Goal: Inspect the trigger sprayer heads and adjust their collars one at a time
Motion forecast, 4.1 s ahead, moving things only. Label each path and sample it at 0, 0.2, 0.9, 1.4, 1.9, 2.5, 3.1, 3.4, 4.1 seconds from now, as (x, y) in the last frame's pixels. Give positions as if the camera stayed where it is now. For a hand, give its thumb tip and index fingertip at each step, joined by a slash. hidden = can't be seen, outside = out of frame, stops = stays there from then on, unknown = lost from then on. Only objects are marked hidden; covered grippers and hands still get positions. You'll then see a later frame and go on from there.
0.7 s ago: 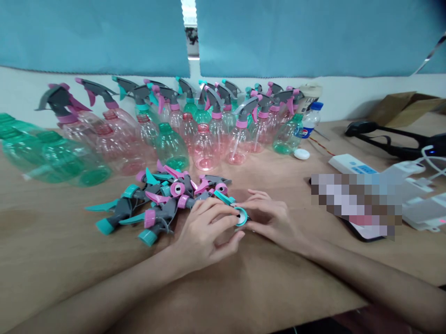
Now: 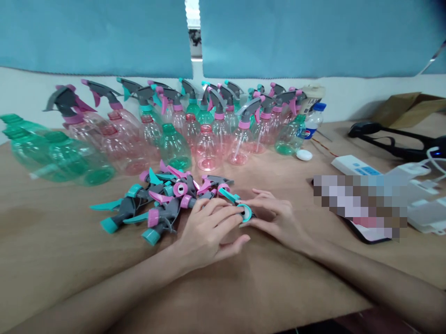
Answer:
teal and grey sprayer head: (244, 212) (244, 212) (249, 184) (208, 192) (200, 194) (179, 189) (207, 179) stops
pink and grey sprayer head: (160, 216) (160, 216) (162, 219) (163, 221) (165, 230) (161, 230) (180, 229) (165, 229) (244, 204)
teal and grey sprayer head: (124, 212) (124, 212) (124, 212) hidden hidden hidden (110, 235) (117, 232) (132, 225)
teal and grey sprayer head: (156, 233) (156, 233) (162, 234) (165, 235) (165, 253) (150, 261) hidden hidden (160, 238)
pink and grey sprayer head: (192, 201) (192, 201) (197, 205) (193, 218) (198, 233) (197, 235) (205, 229) (202, 225) hidden
left hand: (245, 234)/(246, 222) (247, 237)/(247, 224) (193, 209)/(197, 195) (152, 211)/(155, 191) (163, 214)/(162, 191) (147, 226)/(156, 211) (179, 241)/(180, 226) (169, 235)/(170, 217) (243, 215)/(244, 207)
right hand: (246, 220)/(238, 205) (246, 222)/(238, 207) (245, 196)/(244, 182) (193, 217)/(193, 186) (181, 221)/(180, 180) (179, 228)/(173, 197) (189, 252)/(185, 213) (186, 247)/(181, 205) (249, 212)/(244, 201)

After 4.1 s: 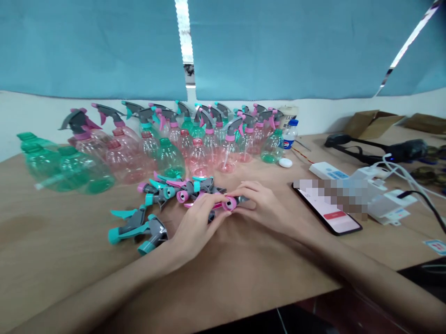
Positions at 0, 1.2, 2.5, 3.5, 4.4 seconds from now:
small white gasket: (229, 204) (230, 212) (220, 218) (220, 211) (223, 212)
left hand: (228, 212)/(228, 205) (224, 216)/(228, 214) (217, 224)/(222, 224) (217, 218)/(219, 219) (221, 213)/(221, 212)

